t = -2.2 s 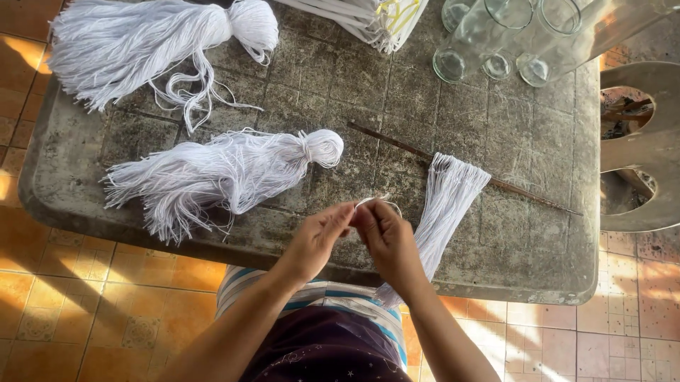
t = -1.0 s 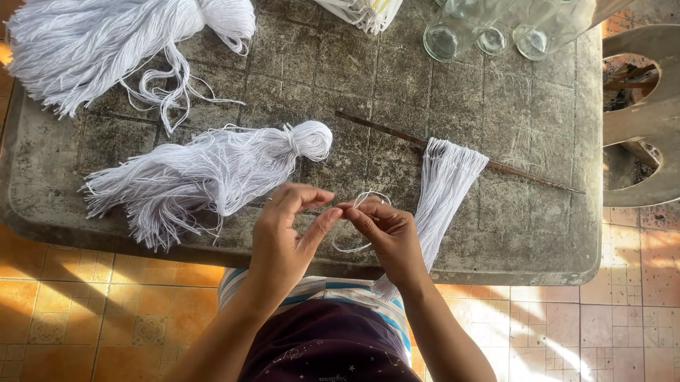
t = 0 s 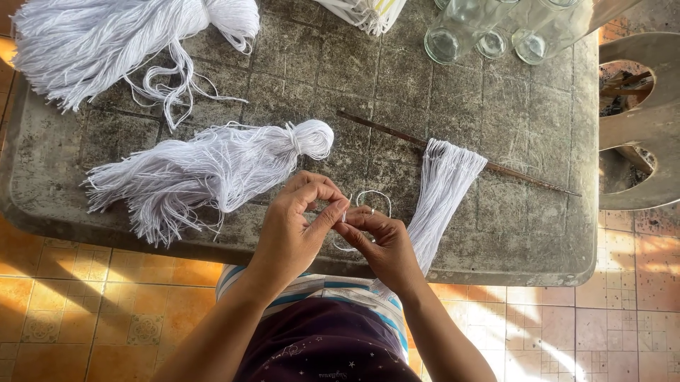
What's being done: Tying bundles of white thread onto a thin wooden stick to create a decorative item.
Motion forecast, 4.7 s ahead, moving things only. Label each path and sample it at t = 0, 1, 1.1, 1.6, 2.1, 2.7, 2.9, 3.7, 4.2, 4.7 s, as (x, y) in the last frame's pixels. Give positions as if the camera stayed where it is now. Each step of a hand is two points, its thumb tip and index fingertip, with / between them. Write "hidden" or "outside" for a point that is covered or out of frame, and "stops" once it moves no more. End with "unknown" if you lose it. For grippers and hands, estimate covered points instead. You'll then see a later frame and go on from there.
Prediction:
white thread strand: (359, 208) (398, 179) (369, 213) (346, 201) (327, 206) (320, 251) (359, 217) (367, 190) (362, 189) (349, 196)
left hand: (345, 199)/(344, 209) (359, 243)/(349, 189) (376, 247)/(382, 225) (309, 196)/(307, 201) (320, 225)/(328, 228) (347, 225)/(352, 217) (340, 211)/(347, 200) (360, 192)/(359, 190) (352, 200)/(354, 190) (346, 200)/(341, 200)
right hand: (337, 226)/(332, 227) (408, 181)/(390, 185) (417, 177)/(399, 181) (357, 226)/(356, 197) (327, 196)/(323, 188) (355, 222)/(361, 217) (355, 213)/(361, 207) (363, 191)/(362, 190) (366, 191)/(358, 201) (362, 187)/(352, 198)

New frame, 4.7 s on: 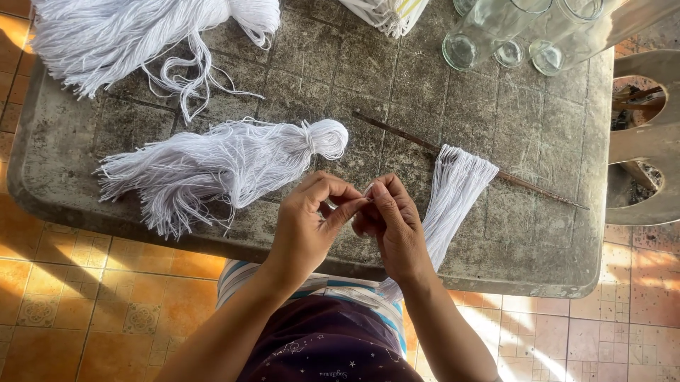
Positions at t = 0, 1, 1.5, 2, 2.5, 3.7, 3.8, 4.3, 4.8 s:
white thread strand: (367, 195) (353, 196) (351, 196) (350, 199) (351, 203) (345, 232) (345, 235) (340, 232) (351, 223)
white thread strand: hidden hidden hidden hidden hidden hidden hidden (335, 154) (359, 153)
left hand: (365, 200)/(359, 199) (337, 184)/(337, 189) (338, 183)/(337, 186) (345, 197)/(345, 202) (341, 203)/(337, 204) (313, 209)/(316, 210) (310, 172)/(309, 173) (314, 148)/(312, 147) (312, 148)/(310, 148)
right hand: (380, 187)/(369, 198) (372, 198)/(360, 196) (361, 205)/(354, 202) (351, 205)/(353, 202) (362, 205)/(358, 212) (362, 152)/(362, 151) (339, 158)/(351, 151) (340, 154)/(345, 156) (384, 164)/(382, 163)

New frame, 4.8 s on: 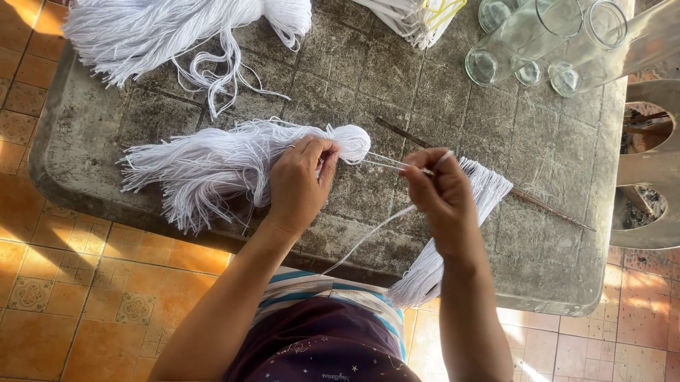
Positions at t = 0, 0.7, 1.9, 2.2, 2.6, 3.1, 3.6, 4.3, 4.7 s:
white thread strand: (374, 230) (510, 193) (429, 227) (443, 230) (445, 235) (410, 211) (412, 216) (404, 215) (404, 218)
white thread strand: (387, 162) (432, 206) (384, 201) (387, 202) (381, 210) (376, 225) (371, 245) stops
left hand: (337, 153)/(335, 153) (401, 226)/(423, 190) (372, 197)/(385, 215) (378, 218)/(381, 243) (377, 230)/(374, 251) (374, 229)/(380, 239) (378, 225)/(381, 227) (368, 226)/(372, 228) (375, 215)/(371, 201)
right hand: (411, 174)/(409, 174) (458, 196)/(460, 198) (361, 240)/(361, 249) (394, 219)/(374, 208) (379, 215)/(371, 216) (380, 213)/(370, 208) (378, 215)/(368, 207) (372, 214)/(363, 206) (362, 222)/(362, 217)

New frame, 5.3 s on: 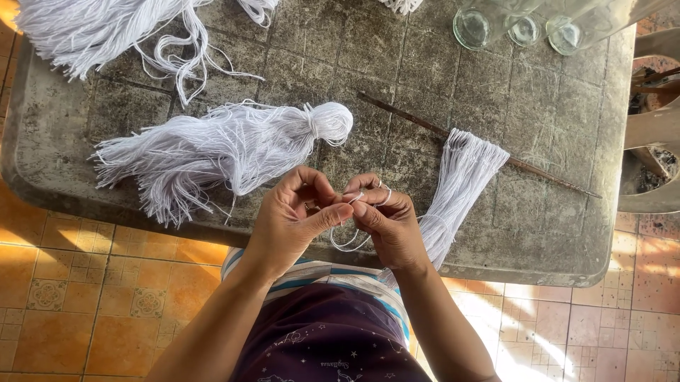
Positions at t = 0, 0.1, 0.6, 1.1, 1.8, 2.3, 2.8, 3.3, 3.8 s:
white thread strand: (386, 196) (384, 197) (432, 218) (422, 204) (412, 189) (396, 192) (396, 159) (383, 207) (359, 259)
white thread strand: (347, 225) (347, 226) (358, 212) (391, 180) (330, 179) (347, 197) (340, 201) (309, 204) (313, 217)
left hand: (350, 209)/(332, 196) (348, 211)/(330, 198) (349, 221)/(343, 202) (294, 196)/(295, 183) (264, 138)/(261, 129) (337, 180)/(308, 184) (334, 188)/(328, 173) (335, 209)/(350, 189) (358, 211)/(350, 199)
right hand: (353, 203)/(344, 196) (351, 206)/(342, 199) (371, 190)/(360, 190) (520, 145)/(520, 143) (388, 204)/(387, 206) (373, 212)/(376, 215) (340, 179)/(349, 184) (337, 218)/(321, 211) (375, 206)/(377, 199)

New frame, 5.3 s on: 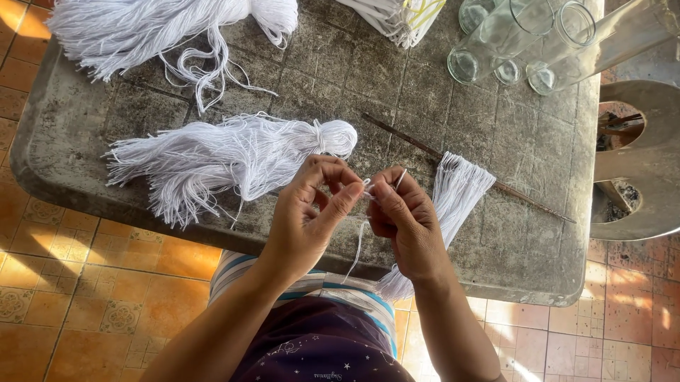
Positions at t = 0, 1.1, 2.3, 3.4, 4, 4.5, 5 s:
white thread strand: (358, 249) (357, 246) (363, 246) (401, 169) (399, 176) (368, 212) (353, 238)
white thread strand: (367, 187) (364, 197) (370, 191) (366, 199) (372, 191) (361, 225) (350, 245)
left hand: (358, 189)/(358, 189) (350, 187)/(350, 187) (356, 195)/(358, 200) (359, 191)/(357, 197) (371, 190)/(370, 183) (359, 259)/(354, 279) (326, 195)/(326, 194)
right hand: (383, 186)/(375, 193) (379, 193)/(367, 181) (368, 213)/(370, 209) (372, 205)/(367, 191) (380, 198)/(349, 201) (397, 174)/(349, 174) (357, 153)/(362, 151)

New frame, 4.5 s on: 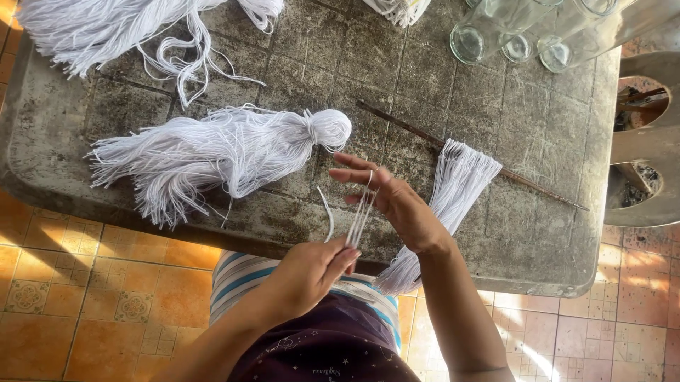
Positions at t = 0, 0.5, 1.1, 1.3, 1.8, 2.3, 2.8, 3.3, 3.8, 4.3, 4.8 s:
white thread strand: (361, 207) (349, 232) (368, 229) (406, 213) (519, 164) (379, 181) (363, 199) (386, 201) (402, 196) (385, 207) (397, 195)
white thread strand: (355, 221) (346, 239) (364, 234) (402, 214) (517, 155) (377, 178) (360, 199) (381, 199) (398, 195) (382, 206) (394, 194)
white thread strand: hidden hidden (365, 160) (374, 207) (401, 175) (356, 203) (344, 192) (358, 195) (347, 218) (356, 217) (357, 215)
left hand: (355, 255)/(350, 275) (318, 189)/(318, 187) (308, 135)/(317, 130) (310, 135)/(316, 130) (351, 198)/(374, 172) (333, 199)/(344, 202) (341, 208)/(360, 213) (343, 200)/(354, 214) (327, 199)/(339, 208) (348, 218)/(342, 236) (341, 215)/(342, 234)
right hand: (390, 166)/(340, 167) (351, 142)/(356, 140) (406, 179)/(405, 178) (544, 316)/(546, 318) (447, 152)/(456, 156) (344, 222)/(349, 179) (338, 209)/(339, 234) (354, 219)/(349, 208) (380, 195)/(360, 197) (361, 214)/(344, 203) (381, 192)/(361, 188)

